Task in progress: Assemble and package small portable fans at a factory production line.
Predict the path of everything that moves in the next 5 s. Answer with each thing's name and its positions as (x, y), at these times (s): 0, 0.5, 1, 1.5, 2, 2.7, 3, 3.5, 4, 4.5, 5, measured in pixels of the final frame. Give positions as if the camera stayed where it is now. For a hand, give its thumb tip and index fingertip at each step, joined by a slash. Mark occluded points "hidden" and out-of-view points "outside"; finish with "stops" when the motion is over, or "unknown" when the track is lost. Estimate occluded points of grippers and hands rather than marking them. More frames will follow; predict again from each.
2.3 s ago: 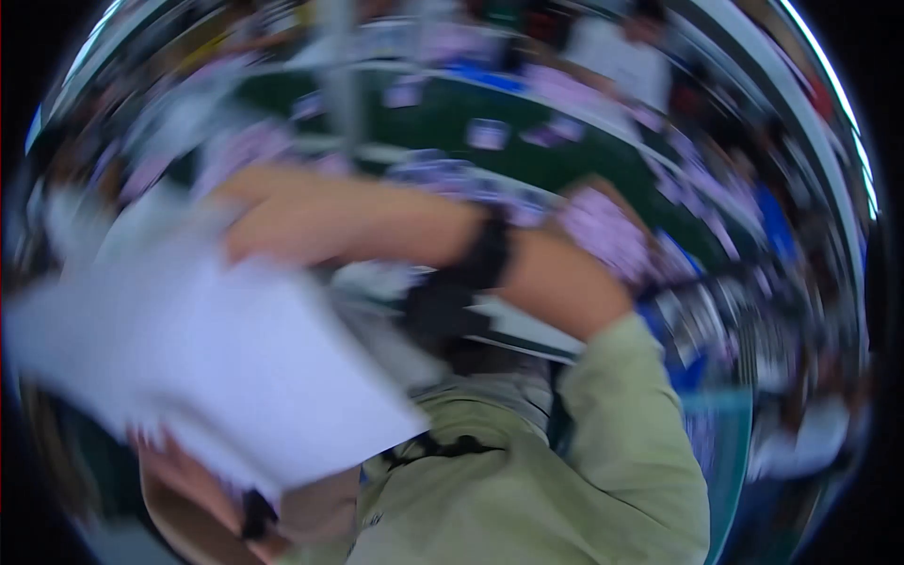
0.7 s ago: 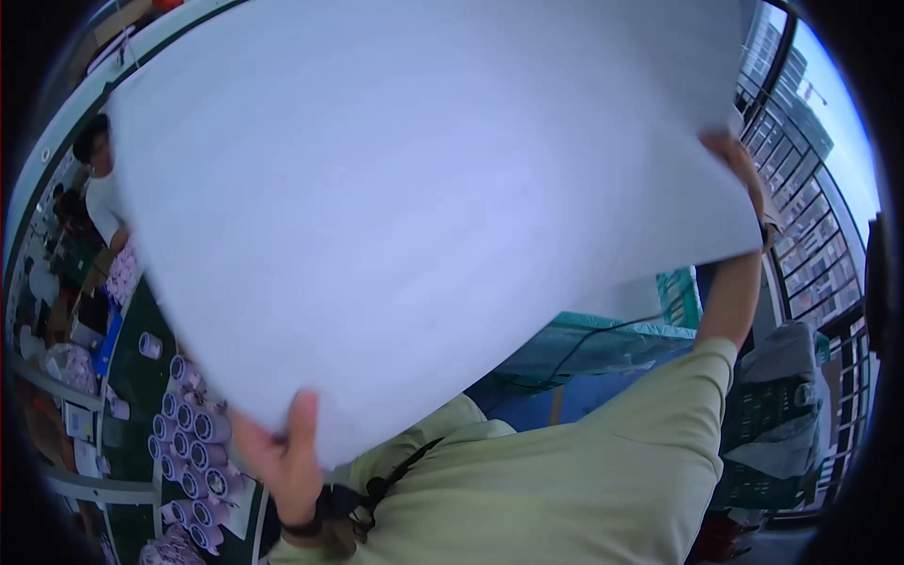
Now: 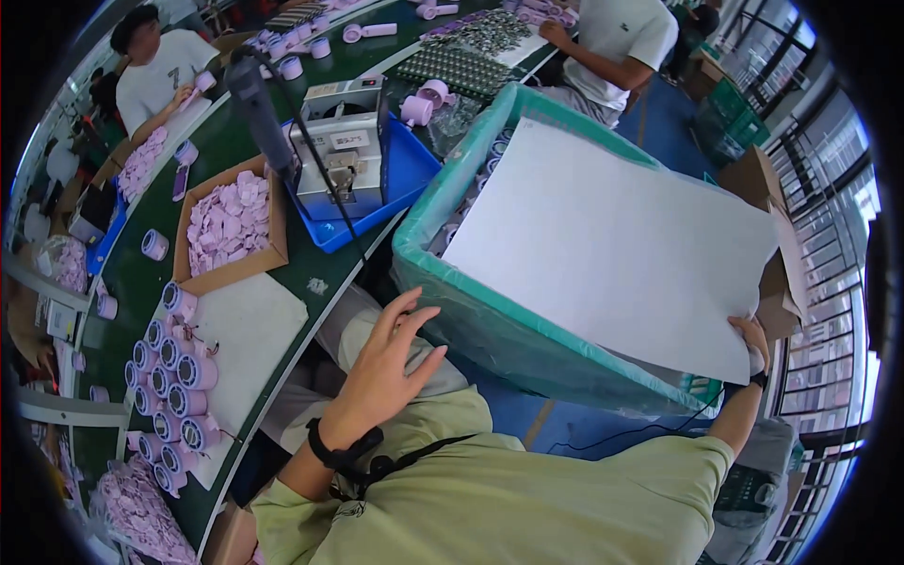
white foam sheet: (607, 243) (583, 253) (620, 229) (492, 211) (492, 211) (492, 211) (492, 211) (492, 211) (492, 211) hidden hidden
clear bag of small pink parts: (141, 511) (141, 511) (141, 511) (141, 511) (141, 511) (141, 511) (141, 511) (141, 511) (141, 511) (141, 511) (150, 550)
single pink handle shell: hidden hidden hidden (297, 540) (297, 540) (334, 496) (303, 509) (301, 499) hidden hidden hidden
bunch of pink handle shells: hidden hidden hidden (280, 540) (280, 540) (280, 540) (280, 540) (280, 540) (280, 540) (284, 538) (298, 506)
left hand: (440, 349)/(432, 307) (392, 400)/(386, 378) (351, 417)/(338, 399) (319, 437)/(304, 424) outside/(272, 557) (333, 515)/(318, 511) (298, 516)/(294, 517) (291, 505)/(276, 512) (271, 553)/outside (274, 546)/(282, 563) (275, 516)/(284, 527)
right hand: (731, 318)/(731, 307) (716, 305)/(718, 293) (662, 304)/(643, 273) (580, 150)/(571, 146) (375, 389)/(372, 381) (341, 395)/(335, 385) (354, 388)/(352, 376) (345, 398)/(338, 386) (307, 436)/(301, 424) (138, 478)/(115, 463) (122, 536)/(106, 516)

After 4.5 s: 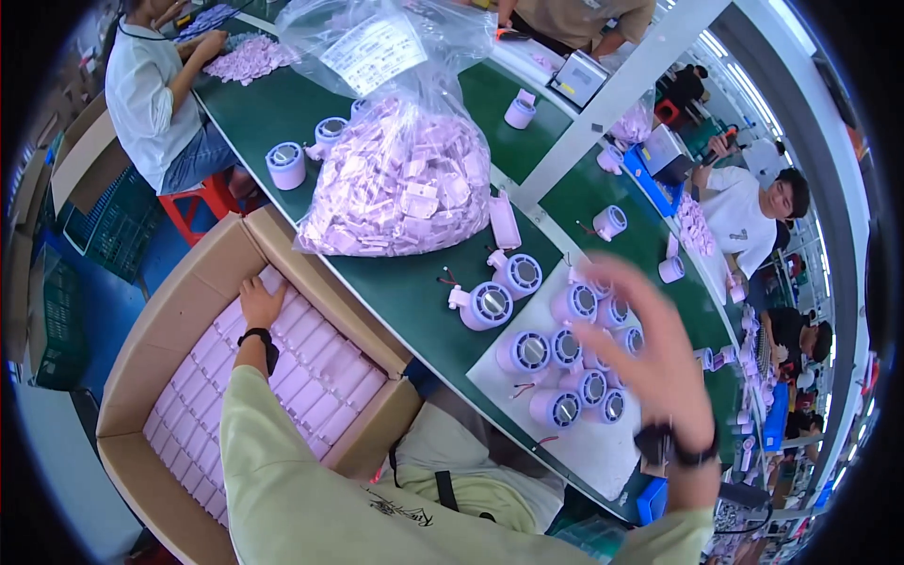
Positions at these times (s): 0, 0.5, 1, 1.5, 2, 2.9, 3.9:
clear bag of small pink parts: (398, 169) (402, 169) (397, 167) (395, 121) (239, 271) (257, 309) (251, 300)
bunch of pink handle shells: (297, 308) (351, 362) (364, 365) (375, 360) (368, 365) (346, 390) (331, 402)
left hand: (283, 282)/(255, 276) (336, 322)/(314, 317) (380, 383)/(346, 352) (387, 376)/(368, 355) (389, 379)/(368, 372) (367, 393)/(370, 379) (334, 383)/(344, 384)
right hand: (581, 346)/(591, 278) (390, 100)/(414, 70) (415, 96)/(421, 89) (386, 2)/outside (208, 168)/(220, 150) (281, 340)/(293, 291) (342, 426)/(358, 379)

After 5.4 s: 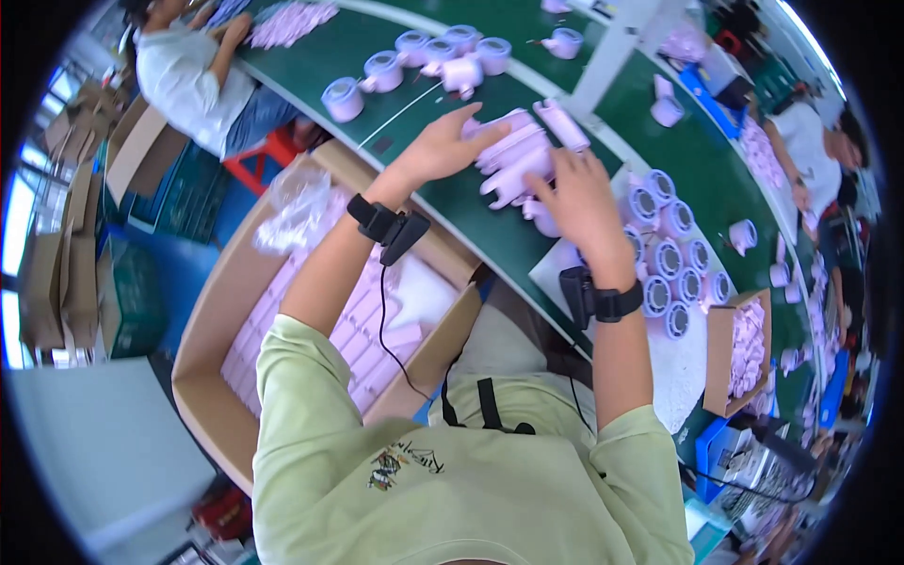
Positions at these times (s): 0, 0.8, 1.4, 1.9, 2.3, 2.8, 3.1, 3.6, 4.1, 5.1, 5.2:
bunch of pink handle shells: hidden (288, 344) (288, 344) (276, 313) (269, 312) (307, 337) (310, 345) (338, 371) (362, 363) (370, 368) (370, 368)
bunch of pink handle shells: hidden (312, 320) (312, 320) (305, 294) (312, 289) (352, 313) (349, 316) (381, 341) (393, 330) (405, 331) (405, 330)
left hand: (502, 134)/(472, 109) (307, 385)/(304, 387) (304, 276)/(283, 271) (300, 273)/(284, 273) (305, 282)/(296, 285) (321, 304)/(319, 307) (332, 314)/(328, 309) (366, 351)/(342, 340) (393, 381)/(365, 351) (395, 384)/(379, 356) (395, 384)/(380, 356)
right hand: (531, 182)/(555, 155) (418, 155)/(451, 124) (310, 285)/(306, 258) (304, 270)/(302, 254) (313, 283)/(308, 265) (326, 310)/(329, 293) (336, 315)/(334, 297) (373, 345)/(376, 316) (411, 355)/(410, 318) (429, 343)/(417, 337) (429, 343)/(418, 337)

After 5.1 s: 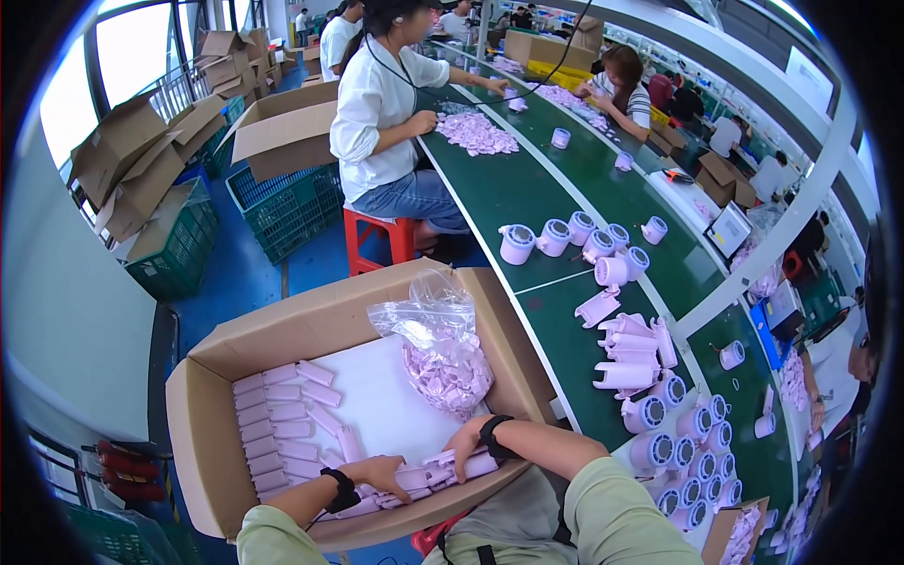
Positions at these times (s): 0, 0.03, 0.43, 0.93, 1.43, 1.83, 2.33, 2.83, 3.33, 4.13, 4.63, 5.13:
bunch of pink handle shells: (410, 480) (410, 480) (405, 479) (405, 486) (405, 493) (407, 493) (407, 501) (402, 490) (374, 453) (536, 328) (558, 291) (567, 293)
bunch of pink handle shells: (463, 465) (463, 464) (465, 464) (462, 459) (468, 467) (469, 470) (464, 473) (468, 459) (445, 416) (647, 288) (668, 311) (647, 313)
left hand: (409, 501)/(400, 469) (409, 501)/(401, 470) (401, 498)/(396, 467) (399, 495)/(407, 481) (406, 504)/(411, 491) (411, 496)/(418, 492) (406, 514)/(421, 489) (398, 501)/(417, 495) (363, 441)/(392, 441) (538, 311)/(545, 311) (585, 291)/(570, 285) (586, 319)/(561, 263)
right hand: (464, 482)/(448, 471) (464, 482)/(449, 472) (463, 479)/(456, 475) (465, 467)/(453, 462) (470, 482)/(461, 474) (480, 487)/(464, 479) (476, 490)/(460, 474) (477, 476)/(470, 461) (433, 425)/(433, 428) (648, 301)/(626, 298) (665, 317)/(654, 306) (644, 323)/(653, 309)

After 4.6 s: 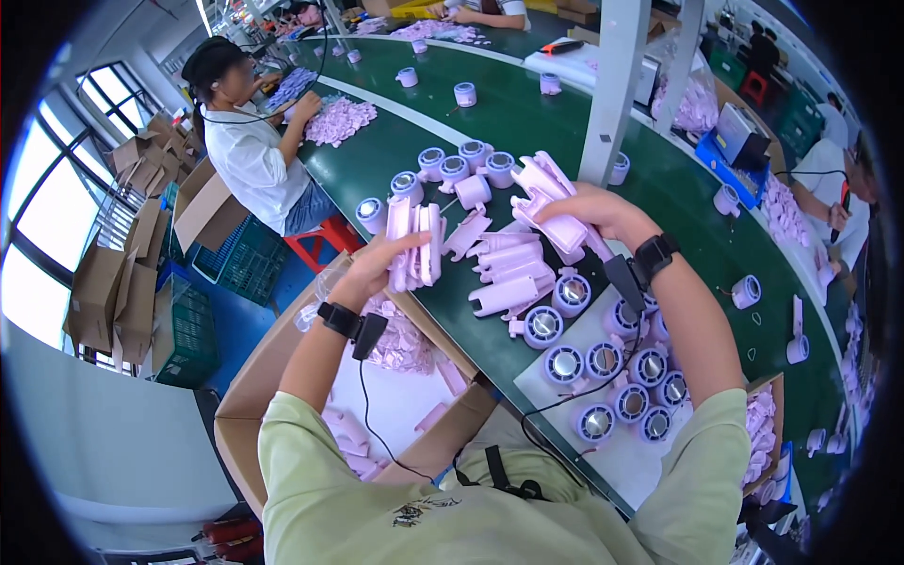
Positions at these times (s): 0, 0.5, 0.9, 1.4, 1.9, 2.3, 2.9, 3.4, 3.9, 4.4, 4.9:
bunch of pink handle shells: (414, 243) (445, 231) (455, 235) (445, 226) stops
bunch of pink handle shells: (551, 205) (544, 211) (517, 217) (518, 219) (539, 232) stops
pink fan head: (815, 441) (815, 441) (815, 441) (815, 441) (815, 441) (818, 454) (820, 462) (815, 472) (818, 472) (814, 480) (808, 470)
left hand: (429, 235)/(432, 229) (464, 251)/(433, 206) (473, 220)/(443, 189) (477, 315)/(468, 282) (469, 325)/(460, 297) (434, 300)/(437, 285) (418, 295)/(418, 282) (412, 298)/(410, 288) (419, 287)/(410, 277) (383, 289)/(384, 270) (403, 292)/(401, 280)
right hand: (538, 218)/(535, 206) (537, 226)/(551, 203) (532, 240)/(544, 214) (544, 237)/(547, 212) (753, 279)/(762, 271) (822, 393)/(833, 404) (807, 455)/(821, 461) (801, 468)/(815, 465) (812, 466)/(826, 474) unknown

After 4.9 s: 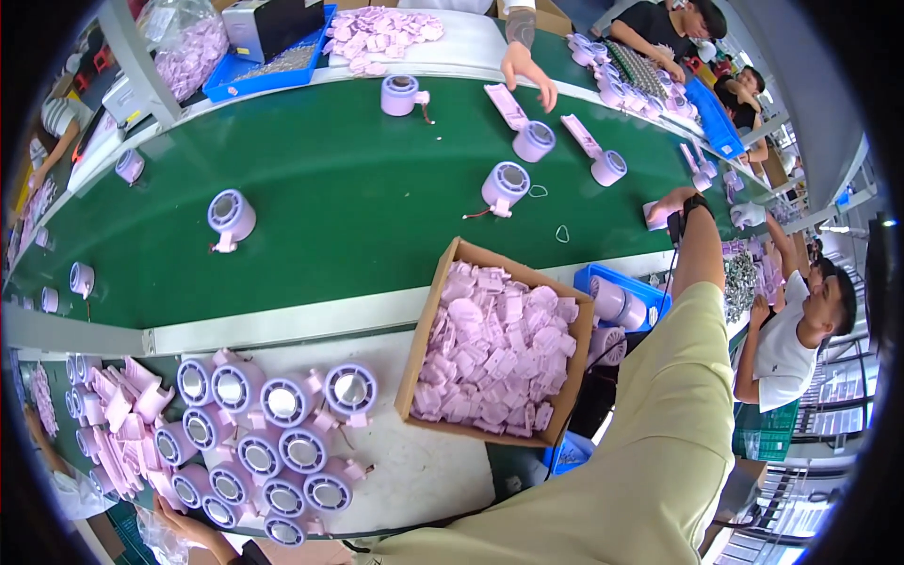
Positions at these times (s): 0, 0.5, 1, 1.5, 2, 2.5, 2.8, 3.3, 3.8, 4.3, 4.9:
pink fan head: (657, 215) (578, 222) (541, 221) (369, 215) (306, 230) (294, 276) (309, 258) (313, 236) (425, 552) outside outside
pink fan head: (504, 185) (504, 185) (510, 174) (364, 153) (320, 144) (314, 159) (336, 150) (335, 132) (384, 541) outside outside
pink fan head: (230, 216) (230, 216) (230, 216) (230, 216) (230, 216) (272, 241) (289, 225) (290, 197) outside hidden outside
left hand: (160, 505)/(154, 493) (163, 501)/(165, 491) (166, 494)/(167, 486) (166, 491)/(167, 485) (167, 488)/(168, 484) (169, 489)/(169, 485) (171, 486)/(172, 487) (179, 494)/(177, 494) (150, 491)/(146, 478) outside outside
right hand: (655, 222)/(665, 208) (584, 230)/(594, 211) (495, 174)/(525, 149) (350, 163)/(392, 123) (325, 153)/(313, 131) (314, 215)/(325, 160) (333, 193)/(345, 144) (349, 150)/(355, 108) (679, 542)/(666, 490) outside/(702, 538) outside

